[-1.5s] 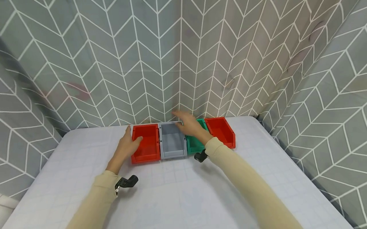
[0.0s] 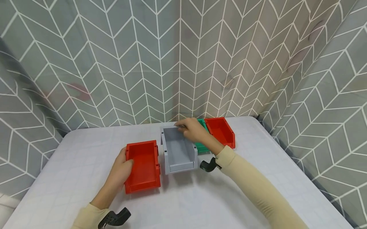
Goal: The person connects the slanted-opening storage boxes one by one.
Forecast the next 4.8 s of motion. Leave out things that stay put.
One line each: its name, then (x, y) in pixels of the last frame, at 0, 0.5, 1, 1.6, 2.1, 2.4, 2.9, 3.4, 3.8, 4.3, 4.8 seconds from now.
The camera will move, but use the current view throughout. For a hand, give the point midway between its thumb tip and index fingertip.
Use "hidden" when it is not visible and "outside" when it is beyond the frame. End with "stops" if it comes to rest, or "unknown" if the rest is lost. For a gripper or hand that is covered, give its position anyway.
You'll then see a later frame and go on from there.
red storage box: (143, 167) (150, 187) stops
gray storage box: (179, 150) (192, 166) (194, 171) (187, 176) stops
left hand: (129, 154) (137, 170) (140, 165) (141, 166) (141, 166) (141, 166) (141, 166) (141, 166) (141, 165) (140, 171) (142, 171)
right hand: (176, 127) (187, 142) (189, 145) (184, 150) (183, 150) (183, 149) (183, 150) (182, 150) (180, 149) (168, 170) (163, 172)

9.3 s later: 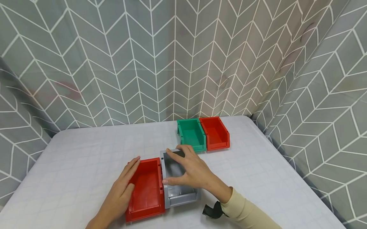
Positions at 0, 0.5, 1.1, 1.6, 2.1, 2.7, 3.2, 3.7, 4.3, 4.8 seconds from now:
gray storage box: (180, 178) (181, 178) (181, 179) (181, 179) (178, 184) (178, 185) (177, 184) (177, 183) (181, 168) (183, 169)
right hand: (163, 167) (163, 167) (163, 167) (163, 167) (161, 173) stops

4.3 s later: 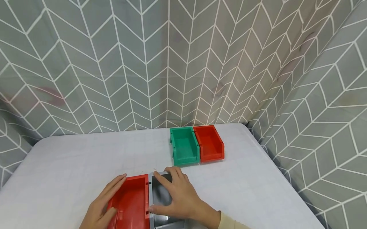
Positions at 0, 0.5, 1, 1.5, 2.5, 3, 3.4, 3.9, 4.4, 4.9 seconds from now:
red storage box: (130, 205) (131, 208) (131, 207) (130, 209) (123, 206) (119, 208) stops
gray storage box: (167, 201) (169, 202) (156, 204) stops
green storage box: (185, 146) (185, 146) (185, 146) (186, 145) (193, 147) (196, 158) (196, 174) (196, 182) (196, 185) (196, 186)
left hand: (120, 194) (120, 195) (121, 194) (120, 192) (111, 188) (109, 189) stops
right hand: (149, 190) (149, 191) (171, 157) (184, 128) (191, 126) (194, 134) (193, 148) (192, 157) (191, 160) (191, 161)

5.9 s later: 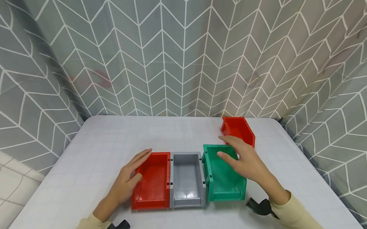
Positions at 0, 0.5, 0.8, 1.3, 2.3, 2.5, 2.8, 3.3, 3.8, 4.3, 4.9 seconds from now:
green storage box: (225, 173) (223, 173) (223, 173) (224, 174) (224, 174) (224, 174) (224, 175) (224, 176) (223, 178) stops
right hand: (219, 148) (200, 163) (199, 164) (198, 164) (201, 160) (200, 160) (199, 161) (199, 162) (198, 165) (196, 167) (196, 169)

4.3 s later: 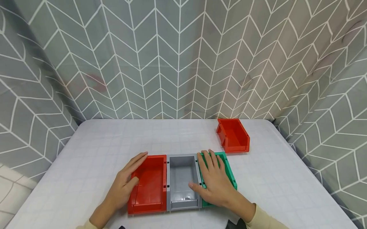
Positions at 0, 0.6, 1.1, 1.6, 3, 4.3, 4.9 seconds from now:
red storage box: (149, 184) (148, 184) (142, 186) (136, 183) stops
green storage box: (218, 179) (217, 180) (206, 177) stops
red storage box: (233, 135) (233, 135) (233, 135) (234, 136) (236, 145) (239, 162) (238, 166)
left hand: (141, 167) (140, 168) (134, 168) (128, 165) stops
right hand: (192, 169) (193, 171) (227, 127) (238, 125) (245, 133) (247, 149) (246, 152)

